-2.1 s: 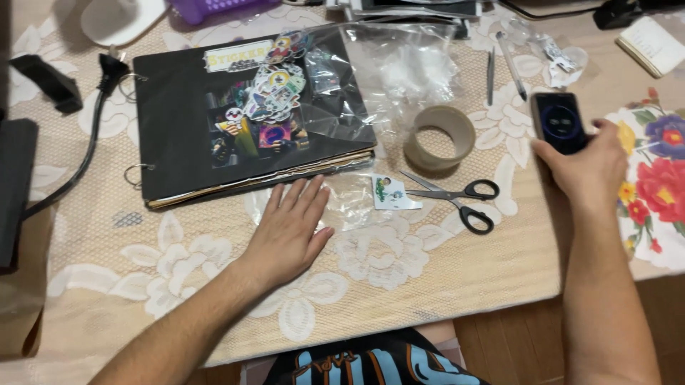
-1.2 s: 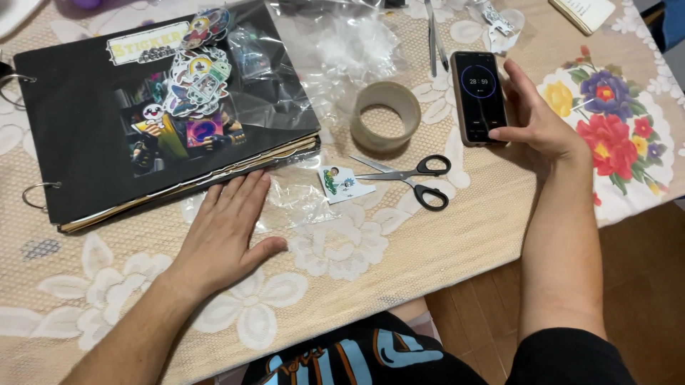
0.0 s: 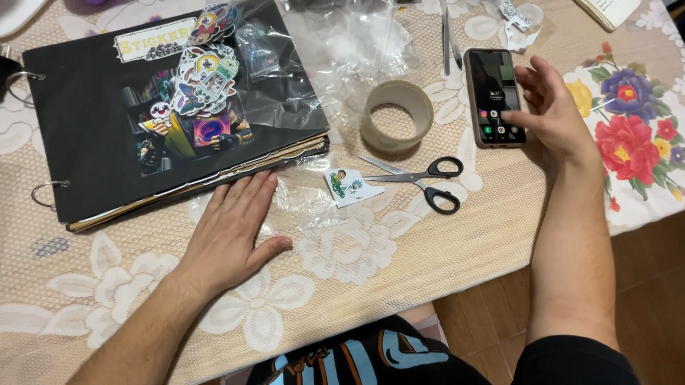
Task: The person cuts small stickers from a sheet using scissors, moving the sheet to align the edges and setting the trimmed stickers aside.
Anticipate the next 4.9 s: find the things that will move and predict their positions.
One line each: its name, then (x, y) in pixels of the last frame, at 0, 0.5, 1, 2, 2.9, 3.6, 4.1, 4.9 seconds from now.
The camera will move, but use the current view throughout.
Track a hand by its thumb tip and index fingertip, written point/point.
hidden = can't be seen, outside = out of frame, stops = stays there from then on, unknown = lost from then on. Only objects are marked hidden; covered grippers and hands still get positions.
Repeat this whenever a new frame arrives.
white cartoon sticker sheet: (351, 186) (351, 186) (351, 186) (351, 186) (351, 186) (351, 186) (343, 186) (322, 200)
left hand: (291, 241)/(275, 177) (290, 240)/(275, 178) (290, 240)/(275, 177) (291, 240)/(275, 178) (291, 239)/(275, 177) (277, 221)/(273, 176) (276, 220)/(279, 185) (330, 208)/(333, 197)
right hand: (505, 115)/(535, 58) (505, 98)/(534, 52) (488, 112)/(522, 57) (504, 102)/(533, 55) (506, 102)/(537, 57) (505, 107)/(536, 67) (373, 198)/(366, 163) (345, 209)/(357, 203)

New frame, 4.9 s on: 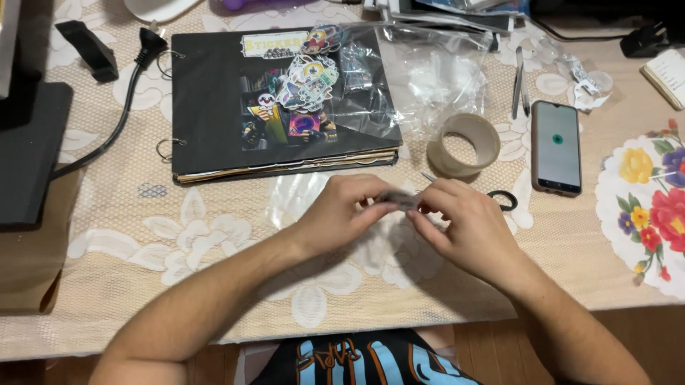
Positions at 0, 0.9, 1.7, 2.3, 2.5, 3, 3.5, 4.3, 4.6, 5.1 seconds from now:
black-handled scissors: (495, 199) (485, 207) (476, 73) (546, 27) (536, 36) (549, 34) (512, 45) (515, 66) (496, 61) (554, 44)
white cartoon sticker sheet: (398, 199) (374, 161) (355, 78) (356, 74) (348, 86) (354, 109) (361, 84) (397, 88) (400, 82) (432, 75)
left hand: (401, 209)/(405, 200) (378, 170)/(365, 171) (372, 89)/(363, 76) (385, 89)/(335, 115) (378, 103)/(307, 130) (405, 109)/(390, 115) (401, 85)/(387, 99) (407, 97)/(355, 126) (399, 88)/(389, 100) (418, 101)/(414, 84)
right hand: (409, 214)/(420, 212) (498, 235)/(492, 198) (386, 102)/(414, 90) (412, 102)/(438, 77) (402, 112)/(428, 87) (419, 100)/(455, 76) (427, 102)/(464, 84) (435, 111)/(484, 100) (417, 121)/(459, 100) (466, 90)/(506, 84)

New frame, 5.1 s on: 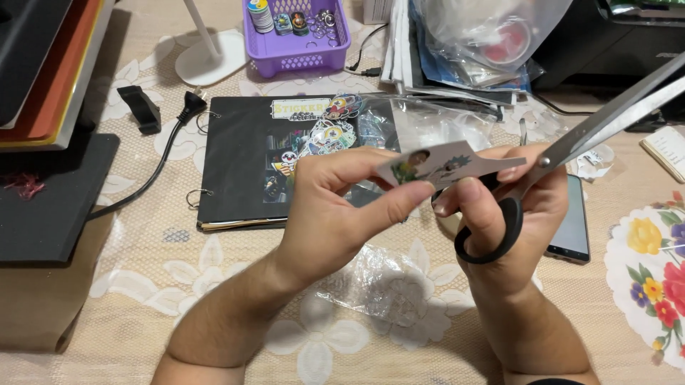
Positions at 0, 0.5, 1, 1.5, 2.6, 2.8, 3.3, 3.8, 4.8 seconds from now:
black-handled scissors: (543, 164) (430, 209) (438, 198) (445, 191) (446, 187) (444, 186) (427, 193) (413, 195) (410, 200)
white cartoon sticker sheet: (441, 166) (407, 150) (418, 157) (426, 158) (424, 146) (422, 141) (410, 133) (401, 128) (412, 144)
left hand: (428, 190)/(426, 175) (394, 166)/(386, 173) (408, 175)/(405, 180) (420, 179)/(421, 171) (409, 171)/(412, 160) (405, 164)/(405, 172) (386, 143)/(386, 147) (375, 129)/(369, 139) (389, 145)/(384, 143)
right hand: (470, 183)/(506, 179) (384, 237)/(406, 228) (396, 226)/(414, 222) (400, 208)/(410, 192) (400, 213)/(425, 219) (396, 213)/(421, 219) (382, 225)/(409, 232) (377, 236)/(400, 236) (375, 240)/(398, 236)

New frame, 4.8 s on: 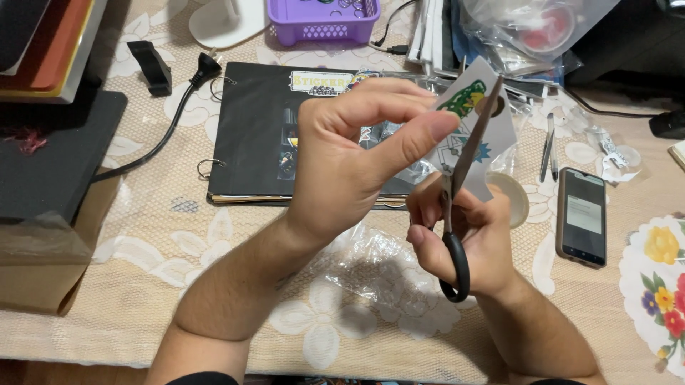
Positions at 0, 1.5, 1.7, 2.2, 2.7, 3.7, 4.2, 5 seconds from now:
black-handled scissors: (449, 188) (474, 183) (482, 180) (487, 176) (502, 169) (453, 188) (467, 208) (416, 163)
white cartoon sticker sheet: (473, 126) (483, 120) (482, 121) (479, 124) (482, 134) (438, 156) (447, 152) (432, 138)
left hand: (446, 125)/(440, 123) (451, 133)/(442, 135) (455, 138)/(454, 127) (458, 143)/(453, 139) (467, 159)/(456, 162) (466, 149)/(457, 143) (454, 142)/(447, 160) (444, 129)/(436, 131)
right hand: (408, 227)/(431, 226) (428, 220)/(454, 220) (435, 216)/(458, 222) (435, 210)/(462, 221) (446, 208)/(466, 223) (416, 214)/(428, 214) (491, 266)/(441, 231) (572, 200)/(608, 184)

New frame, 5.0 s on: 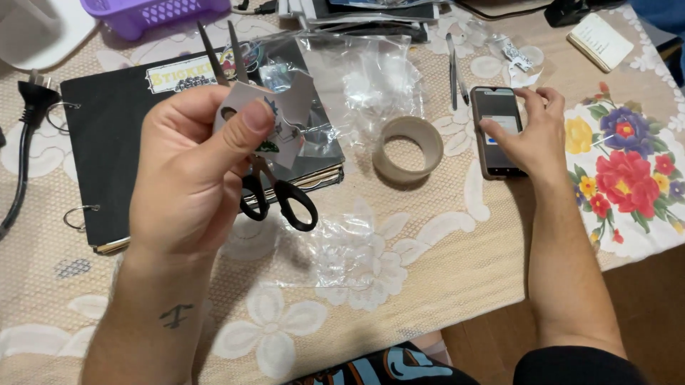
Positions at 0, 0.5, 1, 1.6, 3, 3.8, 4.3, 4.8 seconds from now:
black-handled scissors: (255, 158) (248, 156) (249, 159) (299, 187) (356, 215) (353, 172) (366, 159) (374, 157)
white cartoon sticker sheet: (262, 123) (258, 115) (254, 113) (316, 143) (166, 71) (287, 134) (311, 150) (314, 150)
left hand: (264, 110)/(269, 111) (256, 106)/(259, 111) (252, 105)/(259, 112) (315, 132)/(315, 142) (172, 80)/(152, 43) (273, 137)/(272, 116) (308, 159)/(290, 140) (312, 162)/(299, 132)
right hand: (485, 122)/(515, 93) (481, 126)/(509, 90) (482, 126)/(505, 88) (329, 189)/(306, 167) (334, 279)/(357, 251) (331, 231)/(351, 211) (330, 214)/(338, 198) (334, 198)/(343, 179)

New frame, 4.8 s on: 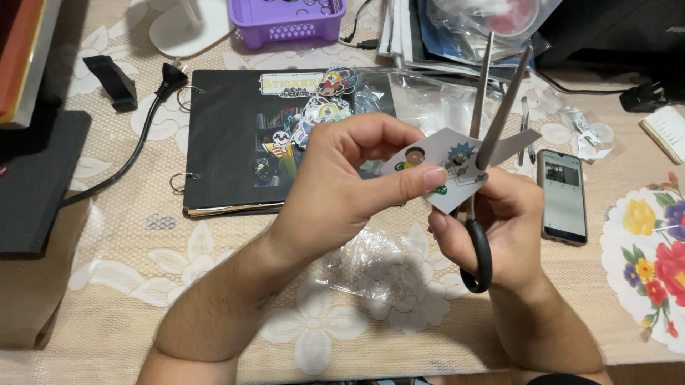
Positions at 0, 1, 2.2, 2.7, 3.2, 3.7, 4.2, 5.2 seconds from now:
black-handled scissors: (476, 187) (478, 187) (460, 191) (438, 184) (436, 190) (559, 148) (617, 176) (468, 263)
white cartoon sticker sheet: (444, 168) (440, 164) (420, 146) (408, 134) (398, 136) hidden hidden (332, 81)
left hand: (442, 177)/(433, 152) (438, 177)/(446, 124) (433, 155)/(411, 92) (414, 154)/(406, 161) (409, 155)/(411, 143) (218, 75)/(238, 27) (203, 80)/(219, 40) (354, 97)/(340, 99)
right hand: (433, 214)/(440, 200) (436, 217)/(444, 211) (423, 218)/(434, 221) (407, 218)/(422, 219) (407, 225)/(421, 221) (528, 179)/(510, 166) (601, 177)/(569, 193) (430, 259)/(426, 228)

